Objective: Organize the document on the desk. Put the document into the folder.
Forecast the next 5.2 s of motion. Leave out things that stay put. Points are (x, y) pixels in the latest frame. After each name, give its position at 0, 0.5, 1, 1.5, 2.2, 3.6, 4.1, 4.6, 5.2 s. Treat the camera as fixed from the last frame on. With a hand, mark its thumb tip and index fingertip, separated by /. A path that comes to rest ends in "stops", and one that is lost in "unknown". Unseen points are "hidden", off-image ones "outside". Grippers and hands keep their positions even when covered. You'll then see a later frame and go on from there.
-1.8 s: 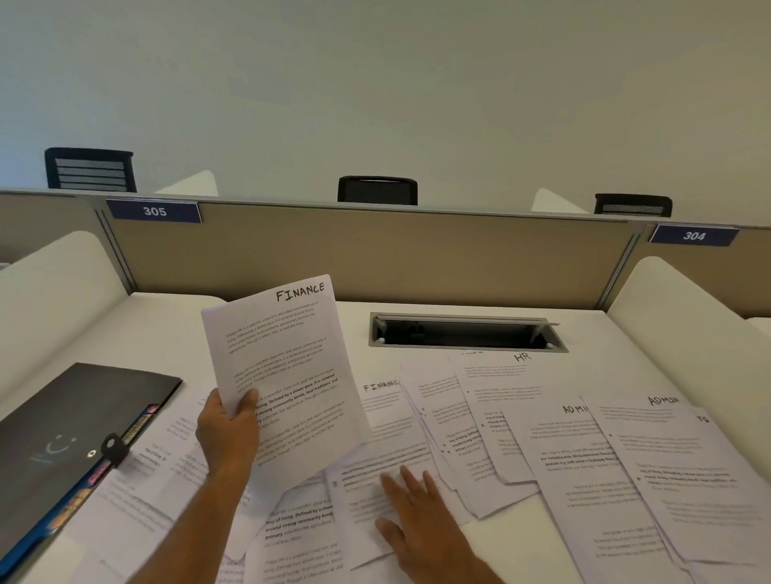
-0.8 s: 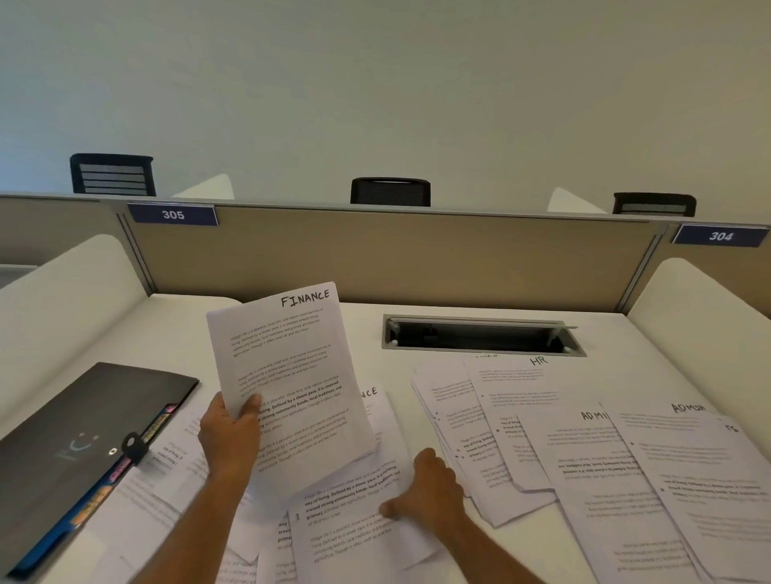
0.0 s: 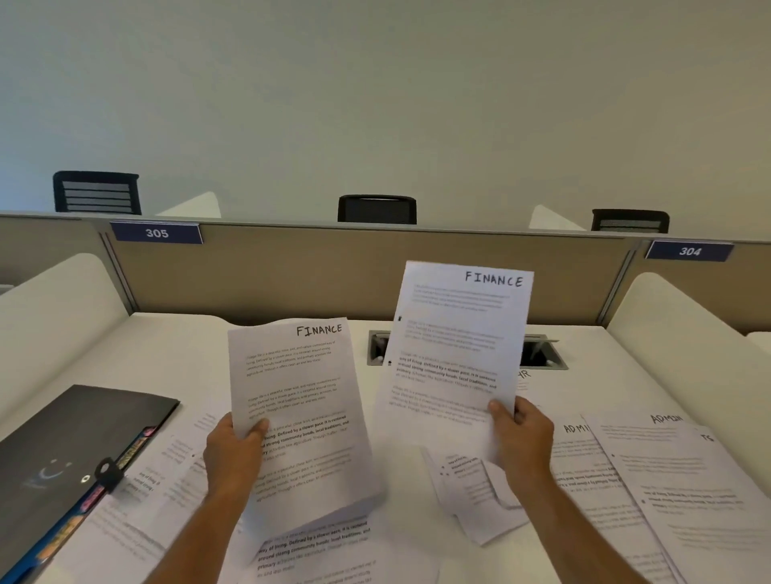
stack of FINANCE papers: (301, 421) (314, 417) (396, 410) (398, 417) (377, 408) (223, 452) (214, 452) (116, 467) (88, 464)
FINANCE sheet: (455, 359) (395, 396) (402, 408) (400, 417) (377, 408) (223, 452) (214, 452) (116, 467) hidden
dark grey expanding folder: (63, 472) (63, 472) (63, 472) (63, 472) (63, 472) (1, 492) outside outside (12, 482)
left hand: (263, 421)/(257, 414) (313, 399)/(326, 409) (371, 401)/(351, 380) (362, 404)/(354, 390) (342, 427)/(337, 412) (33, 497)/(82, 453) (32, 484)/(43, 443) (29, 478)/(41, 412) (55, 466)/(64, 406)
right hand: (489, 403)/(489, 401) (432, 436)/(431, 425) (432, 412)/(446, 384) (440, 413)/(447, 393) (416, 434)/(412, 417) (255, 452)/(254, 441) (245, 452)/(246, 440) (170, 461)/(162, 449) (88, 469)/(90, 470)

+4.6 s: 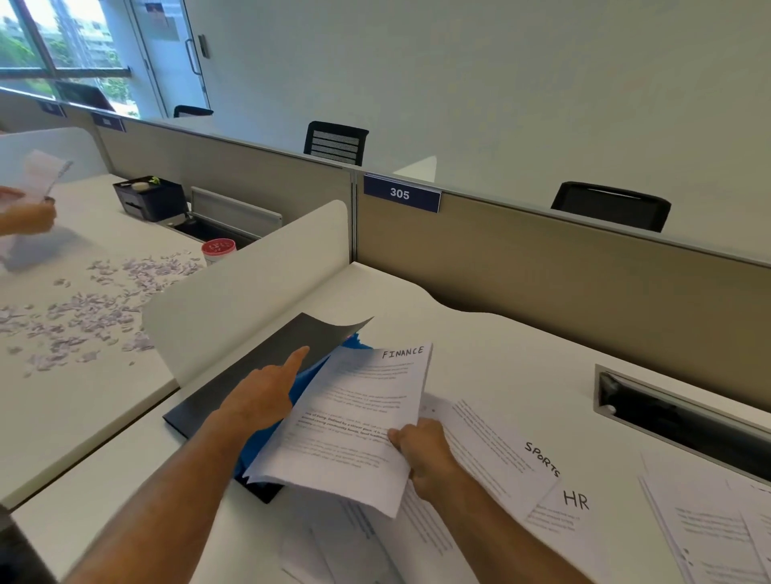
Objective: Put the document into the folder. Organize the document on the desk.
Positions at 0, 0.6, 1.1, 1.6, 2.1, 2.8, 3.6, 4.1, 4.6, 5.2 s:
stack of FINANCE papers: (347, 421) (320, 401) (280, 456) hidden hidden hidden hidden hidden hidden hidden
dark grey expanding folder: (259, 391) (273, 391) (278, 394) (286, 396) stops
SPORTS sheet, black heading: (464, 488) (464, 488) (464, 488) (464, 488) (464, 491) (507, 495) (674, 580) outside (606, 510) (504, 443)
HR sheet, black heading: (548, 542) (548, 542) (548, 542) (548, 542) (548, 542) (548, 542) (548, 542) (548, 542) (548, 542) outside
left hand: (286, 397)/(302, 342) (302, 394)/(317, 343) (314, 398)/(327, 364) (339, 400)/(331, 413) (466, 513)/(446, 440) (479, 465)/(428, 403) (529, 571)/(503, 501) (585, 531)/(599, 522) (508, 453)/(506, 445) (432, 421)/(432, 421)
right hand: (390, 438)/(385, 422) (321, 407)/(320, 406) (319, 396)/(331, 389) (410, 436)/(417, 423) (499, 477)/(561, 449) (535, 484)/(536, 469) outside/(715, 571) outside/(741, 573) outside/(696, 581) outside

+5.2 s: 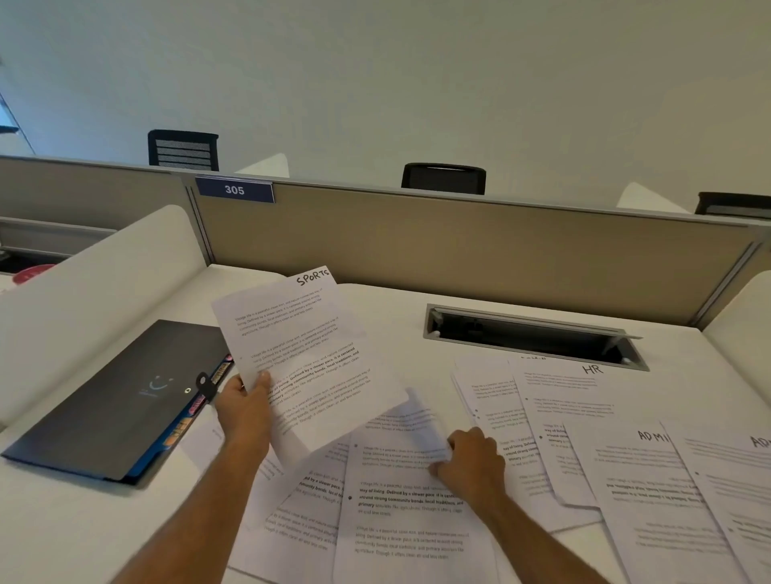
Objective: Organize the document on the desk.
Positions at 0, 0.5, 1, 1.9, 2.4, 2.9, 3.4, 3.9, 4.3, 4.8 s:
SPORTS sheet, black heading: (305, 364) (289, 360) (282, 354) (295, 364) (300, 364) (340, 364) (395, 386) (413, 387) (413, 392) (511, 390)
HR sheet, black heading: (412, 494) (465, 448) (527, 476) stops
SPORTS sheet, black heading: (301, 506) (301, 506) (301, 506) (326, 504) (392, 426) (445, 339) (400, 393) hidden hidden hidden
ADMIN sheet, blue heading: (253, 452) (253, 452) (253, 452) (253, 452) (253, 452) (253, 452) (253, 452) (253, 452) (253, 452) (316, 421)
left hand: (266, 372)/(264, 372) (251, 373)/(249, 371) (246, 369)/(244, 369) (257, 376)/(252, 372) (259, 372)/(258, 368) (293, 365)/(295, 358) (342, 370)/(328, 354) (372, 390)/(358, 375) (368, 391)/(362, 381) (297, 441)/(243, 409)
right hand: (426, 462)/(446, 448) (502, 418)/(503, 405) (415, 463)/(418, 425) (377, 476)/(421, 414) (444, 395)/(441, 392) (494, 328)/(491, 318) (459, 347)/(434, 366) (447, 398)/(454, 381) (449, 404)/(451, 392) (533, 412)/(542, 397)

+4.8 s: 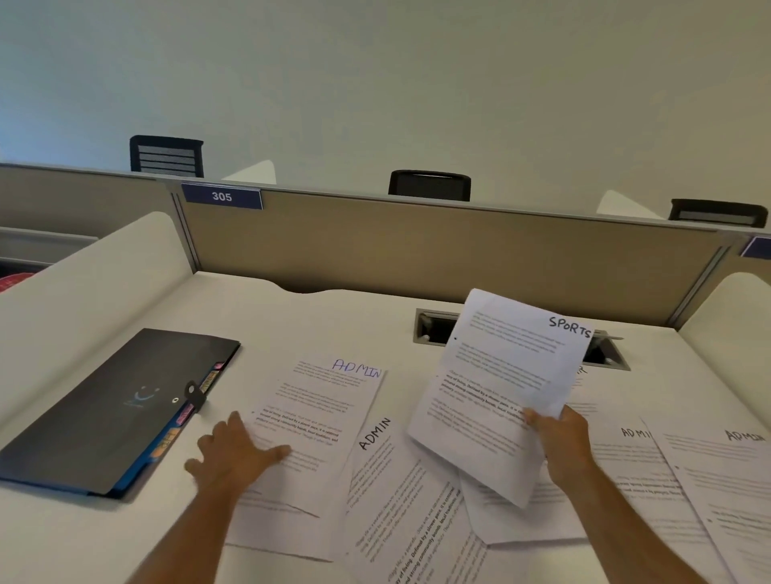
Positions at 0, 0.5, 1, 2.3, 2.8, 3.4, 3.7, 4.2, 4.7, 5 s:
SPORTS sheet, black heading: (500, 391) (488, 397) (490, 398) (369, 400) (366, 404) (367, 404) (363, 405) (367, 409) (368, 414) (367, 416)
HR sheet, black heading: (524, 482) (524, 482) (524, 482) (457, 474) (396, 483) stops
ADMIN sheet, blue heading: (307, 427) (302, 430) (248, 395) (260, 431) stops
HR sheet, black heading: (584, 403) (584, 403) (584, 403) (584, 403) (534, 440) (568, 447) (559, 436) stops
SPORTS sheet, black heading: hidden hidden hidden (519, 440) (519, 440) (519, 440) (508, 446) (499, 440) stops
left hand: (289, 448)/(233, 418) (266, 450)/(227, 448) (207, 421)/(194, 425) (325, 384)/(324, 378) (322, 389)/(320, 383) (323, 390)/(321, 383) (318, 389)/(317, 382) (319, 391)/(320, 384) (322, 396)/(321, 390) (320, 400)/(319, 392)
right hand: (522, 412)/(530, 397) (511, 415)/(519, 399) (512, 417)/(519, 401) (408, 494)/(427, 445) (455, 486)/(470, 446) (472, 483)/(481, 447) (462, 463)/(479, 431) (465, 455)/(493, 433) (461, 454)/(498, 429) (456, 457)/(494, 430)

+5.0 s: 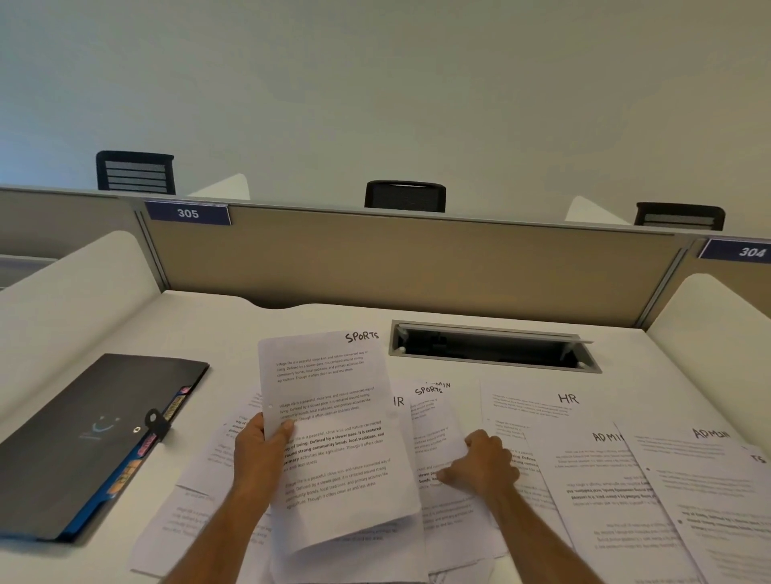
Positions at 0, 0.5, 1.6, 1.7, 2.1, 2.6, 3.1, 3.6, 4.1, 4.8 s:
SPORTS sheet, black heading: (339, 436) (344, 440) (399, 448) (407, 437) (422, 412) (397, 415) (400, 423) (405, 423) (403, 426) (428, 432)
HR sheet, black heading: (528, 440) (528, 440) (528, 440) (528, 440) (528, 440) (528, 440) (485, 408) (490, 397) (490, 397) hidden
SPORTS sheet, black heading: (441, 472) (449, 479) (457, 475) (463, 467) hidden hidden hidden hidden hidden hidden
ADMIN sheet, black heading: (620, 508) (620, 508) (620, 508) (620, 508) (620, 508) (630, 525) (532, 513) (533, 523) (533, 523) hidden
ADMIN sheet, black heading: (713, 506) (713, 506) (713, 506) (713, 506) (713, 506) (713, 506) (713, 506) (702, 515) (671, 494) (671, 494)
SPORTS sheet, black heading: hidden hidden hidden hidden hidden outside outside outside outside (647, 523)
left hand: (289, 422)/(288, 414) (295, 425)/(295, 417) (334, 402)/(356, 411) (328, 389)/(357, 408) (385, 414)/(364, 397) (356, 414)/(351, 401) (360, 417)/(356, 403) (364, 419)/(359, 405) (363, 423)/(356, 408) (387, 424)/(380, 410)
right hand: (431, 473)/(469, 442) (454, 448)/(461, 444) (448, 420)/(445, 416) (457, 408)/(452, 408) (461, 428)/(470, 401) (565, 480)/(580, 483) (487, 450)/(506, 449) (573, 486)/(615, 490) (605, 502)/(651, 505) (564, 518)/(597, 494)

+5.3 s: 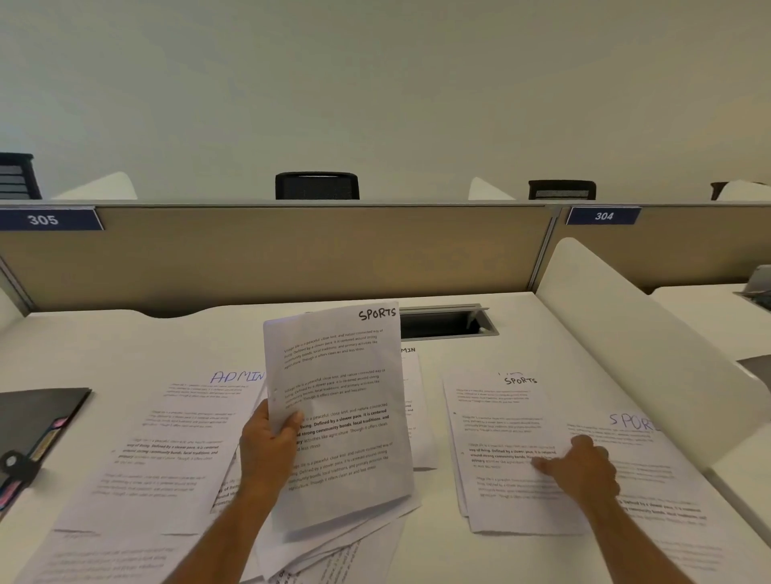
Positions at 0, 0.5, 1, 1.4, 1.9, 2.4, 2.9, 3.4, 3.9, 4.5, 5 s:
SPORTS sheet, black heading: (339, 415) (339, 419) (337, 421) (334, 423) (316, 426) (372, 404) (355, 412) (367, 417) (364, 416) (370, 416) (375, 404)
SPORTS sheet, black heading: (512, 452) (512, 453) (512, 454) (512, 383) (393, 391) (370, 403) (353, 412) (367, 417) (365, 414) (370, 415) (372, 403)
HR sheet, blue heading: hidden hidden hidden (501, 476) (501, 476) (501, 476) (507, 446) (461, 437) stops
SPORTS sheet, blue heading: (651, 496) (651, 496) (651, 496) (651, 496) (651, 496) (651, 496) (651, 496) (571, 481) (567, 480) (554, 368) (429, 383)
left hand: (298, 412)/(290, 399) (300, 416)/(293, 403) (295, 418)/(288, 406) (292, 419)/(287, 404) (300, 382)/(317, 389) (334, 406)/(318, 387) (315, 403)/(308, 390) (328, 405)/(322, 395) (325, 404)/(320, 390) (331, 405)/(326, 393) (324, 393)/(328, 384)
right hand: (531, 463)/(578, 451) (544, 466)/(574, 461) (550, 470)/(566, 474) (552, 407)/(557, 410) (438, 401)/(442, 394) (412, 412)/(421, 385) (546, 435)/(576, 434) (509, 438)/(535, 432) (571, 472)/(623, 470) (589, 370)/(595, 383) (452, 381)/(442, 373)

